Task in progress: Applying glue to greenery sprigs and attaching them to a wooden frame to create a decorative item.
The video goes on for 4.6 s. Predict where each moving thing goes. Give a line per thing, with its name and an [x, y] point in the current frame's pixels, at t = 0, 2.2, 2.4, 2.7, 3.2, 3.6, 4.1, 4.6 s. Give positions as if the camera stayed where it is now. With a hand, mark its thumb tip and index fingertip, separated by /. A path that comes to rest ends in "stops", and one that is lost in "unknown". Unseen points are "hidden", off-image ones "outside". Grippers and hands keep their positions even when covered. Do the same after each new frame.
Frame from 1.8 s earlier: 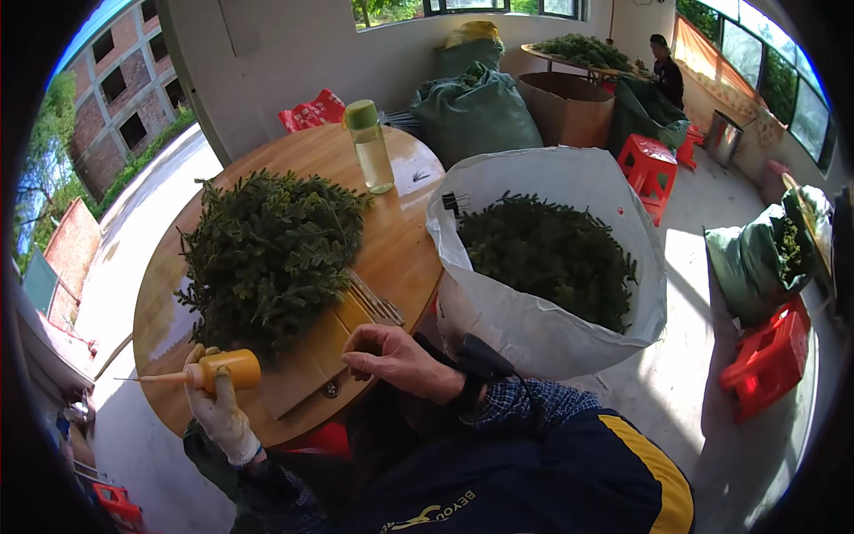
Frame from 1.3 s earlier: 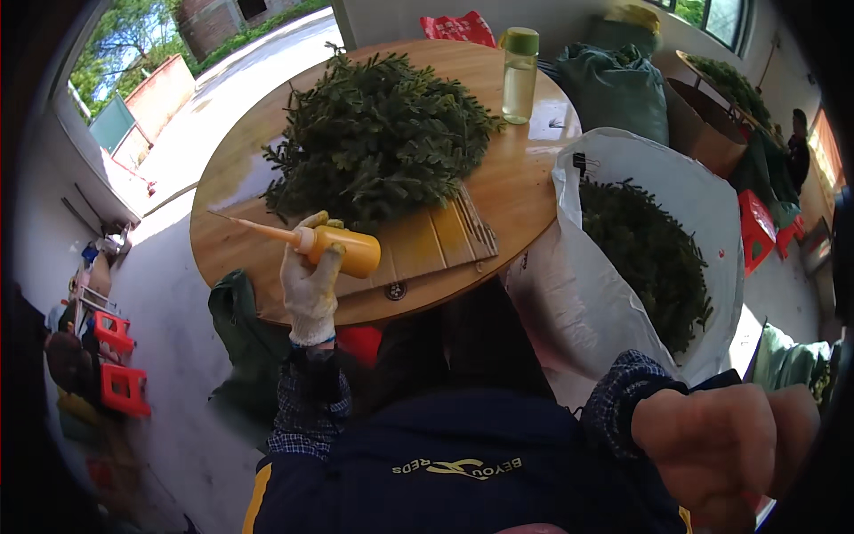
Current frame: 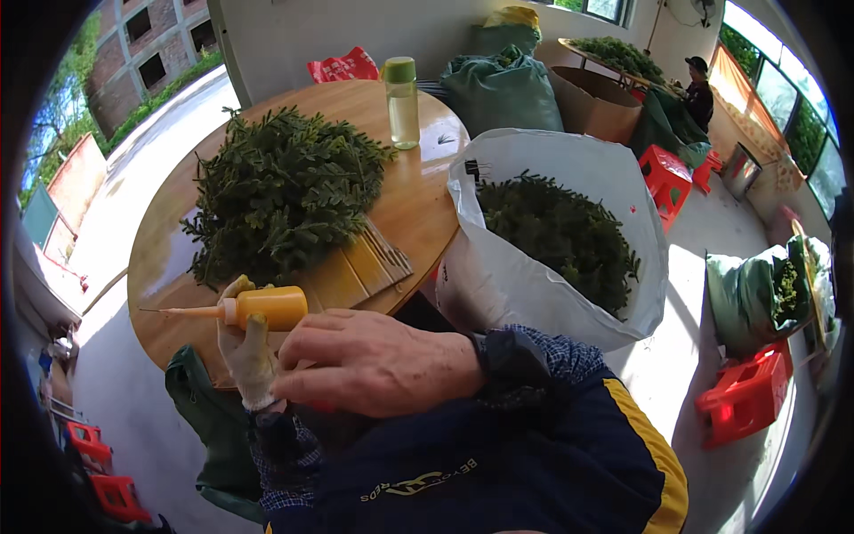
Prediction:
yellow glue squeeze bottle: [264, 308] [417, 265] [416, 263] [453, 243] [495, 228] [495, 230] [487, 234] [489, 237]
left hand: [258, 309]/[242, 278] [430, 283]/[398, 238] [434, 281]/[397, 236] [414, 283]/[392, 243] [327, 243]/[326, 227] [297, 239]/[301, 228] [269, 255]/[279, 243] [321, 254]/[327, 236]
right hand: [322, 401]/[292, 382] [447, 280]/[411, 242] [446, 278]/[414, 244] [485, 253]/[437, 230] [518, 232]/[485, 206] [512, 232]/[483, 212] [504, 234]/[477, 217] [504, 237]/[479, 220]

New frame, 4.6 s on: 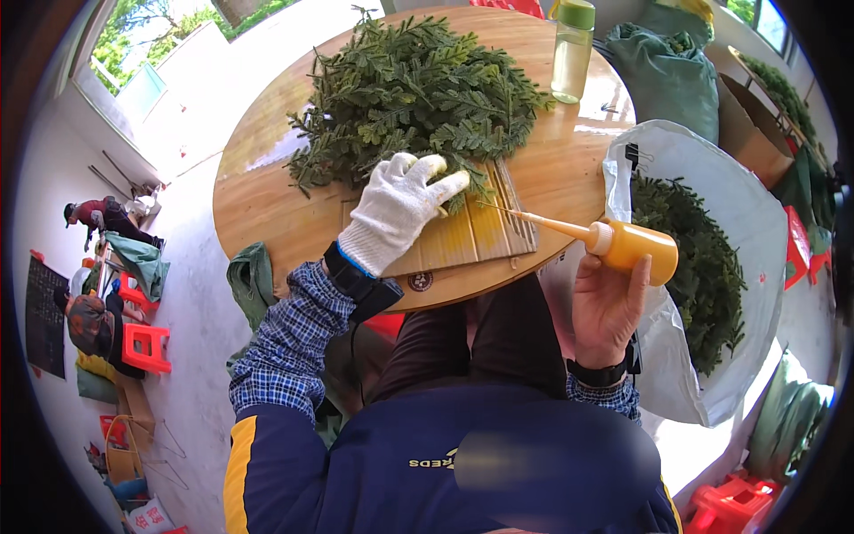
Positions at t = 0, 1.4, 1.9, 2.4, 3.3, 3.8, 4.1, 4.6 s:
yellow glue squeeze bottle: [634, 250] [647, 250] [636, 236] [605, 210] [578, 216] [567, 214] stops
green fir sprig: [460, 187] [448, 228] [456, 222] [438, 220] [448, 229] stops
left hand: [440, 193]/[453, 176] [437, 213]/[456, 208] [430, 248]/[437, 216] [410, 235]/[407, 202] [426, 253]/[415, 223] stops
right hand: [649, 258]/[630, 225] [667, 262]/[644, 226] [649, 250]/[626, 208] [618, 218]/[593, 187] [579, 218]/[571, 195] [561, 220]/[562, 196] stops

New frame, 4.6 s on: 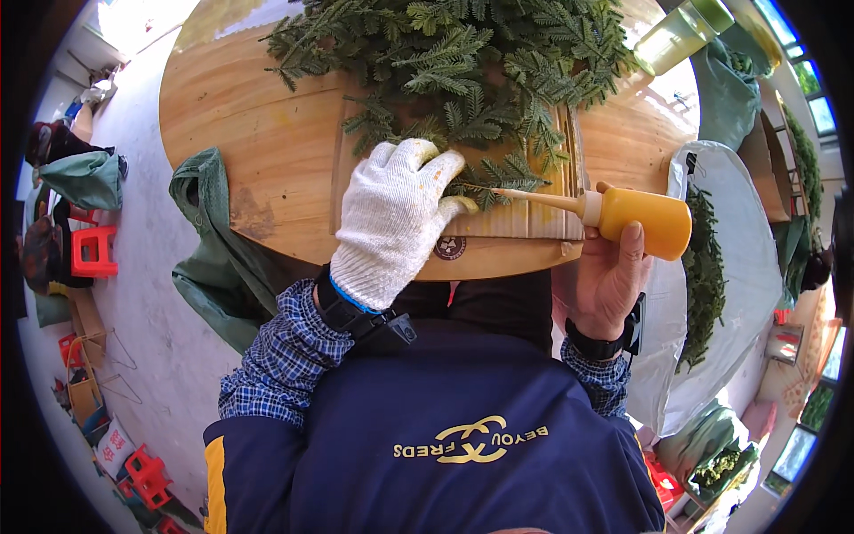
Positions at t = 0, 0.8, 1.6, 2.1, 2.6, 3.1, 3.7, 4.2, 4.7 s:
yellow glue squeeze bottle: [639, 219] [648, 224] [674, 235] [685, 239] [639, 215] [626, 215] [647, 222] [662, 227] [659, 227]
green fir sprig: [496, 180] [497, 182] [495, 178] [478, 185] [475, 181] [478, 181] [467, 194] [280, 117] [280, 117]
left hand: [461, 203]/[456, 162] [460, 202]/[456, 162] [452, 201]/[454, 158] [446, 209]/[443, 166] [450, 209]/[439, 168] [447, 208]/[438, 168] [426, 214]/[422, 170] [261, 141]/[234, 113] [370, 150]/[370, 119]
right hand: [633, 225]/[637, 191] [646, 227]/[646, 199] [672, 236]/[670, 210] [690, 244]/[682, 212] [647, 222]/[637, 187] [625, 217]/[626, 190] unknown

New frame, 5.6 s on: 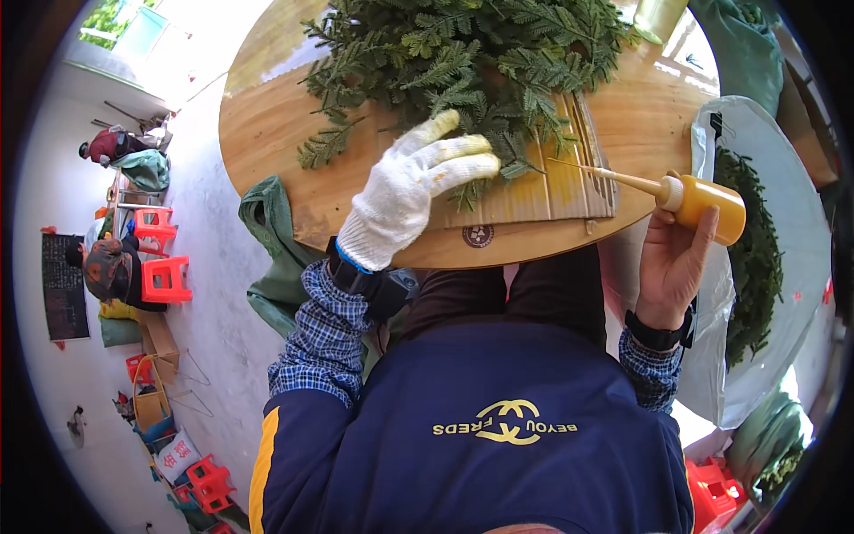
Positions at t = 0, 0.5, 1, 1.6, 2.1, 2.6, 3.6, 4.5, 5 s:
yellow glue squeeze bottle: [702, 206] [695, 200] [680, 190] [686, 193] [707, 204] [700, 202] [685, 198] [654, 182] [656, 178]
green fir sprig: [507, 151] [507, 153] [507, 153] [506, 161] [506, 190] [505, 151] [515, 156] stops
left hand: [457, 170]/[481, 164] [471, 184]/[476, 158] [481, 179]/[471, 152] [474, 192]/[468, 148] [476, 174]/[476, 152] [477, 167]/[461, 146] [488, 169]/[476, 149] [478, 178]/[476, 148] [481, 180]/[480, 152]
right hand: [715, 212]/[699, 182] [706, 207]/[690, 178] [690, 196]/[672, 168] [696, 196]/[678, 169] [721, 213]/[700, 180] [713, 209]/[691, 178] [698, 202]/[681, 175] [652, 185]/[652, 157] [652, 182]/[650, 154]

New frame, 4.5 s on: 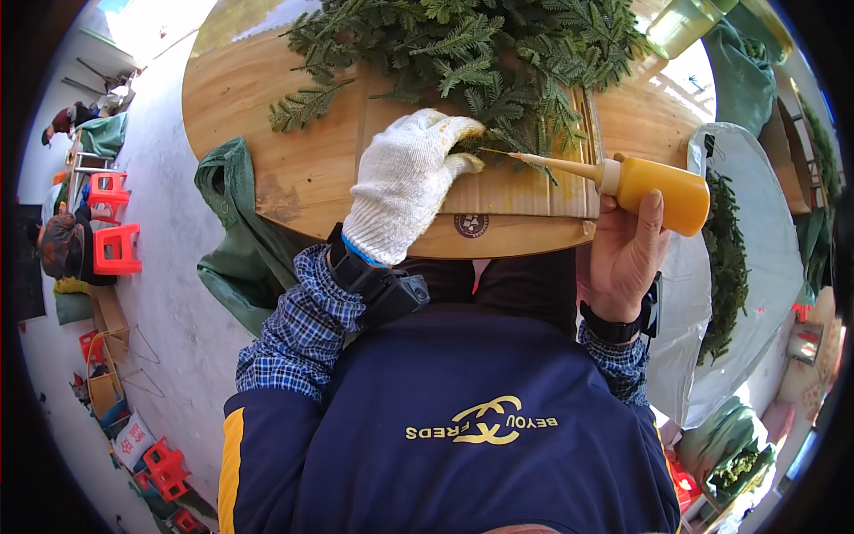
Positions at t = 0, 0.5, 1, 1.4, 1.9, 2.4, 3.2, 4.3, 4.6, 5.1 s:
yellow glue squeeze bottle: [657, 191] [657, 187] [675, 201] [686, 211] [677, 210] [666, 209] [680, 241] [675, 231] [672, 230] [676, 238]
green fir sprig: [511, 144] [514, 147] [515, 143] [512, 143] [518, 149] [522, 153] hidden [307, 111] [313, 111] [325, 112]
left hand: [472, 161]/[474, 128] [475, 164]/[478, 133] [478, 164]/[476, 133] [472, 147]/[464, 116] [504, 152]/[502, 125] [505, 166]/[502, 134] unknown
right hand: [656, 194]/[655, 166] [655, 191]/[653, 163] [671, 204]/[670, 176] [693, 214]/[681, 186] [679, 211]/[675, 187] [662, 208]/[666, 189] [673, 239]/[681, 222] [679, 238]/[676, 212] [676, 236]/[674, 211] [679, 242]/[680, 216]

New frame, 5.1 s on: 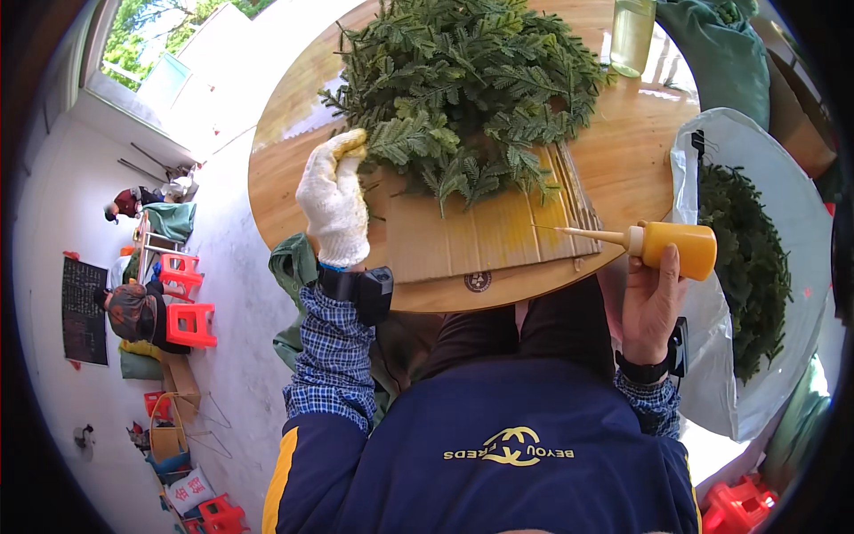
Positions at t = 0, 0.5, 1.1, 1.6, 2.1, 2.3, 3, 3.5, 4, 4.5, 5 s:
yellow glue squeeze bottle: [673, 248] [685, 250] [688, 252] [687, 253] [692, 252] [701, 258] [690, 248] [673, 236] [663, 226] [657, 210] [648, 198]
green fir sprig: [404, 139] [405, 143] [339, 99] [361, 118] [419, 170] [487, 232] [499, 220] [510, 221] [503, 223] [505, 217] [515, 220]
left hand: [359, 151]/[357, 135] [350, 122]/[357, 109] [299, 90]/[299, 79] [324, 77]/[324, 63] [366, 114]/[380, 100] [489, 192]/[509, 196] [478, 245]/[490, 220] [490, 253]/[492, 209] [476, 260]/[471, 221] [485, 243]/[483, 212] [488, 241]/[492, 210]
right hand: [673, 251]/[673, 226] [687, 253]/[682, 230] [689, 256]/[683, 231] [689, 255]/[682, 230] [695, 257]/[687, 232] [705, 259]/[696, 234] [695, 250]/[688, 227] [677, 237]/[669, 214] [667, 229]/[655, 206] [659, 211]/[649, 188] [649, 201]/[640, 174]

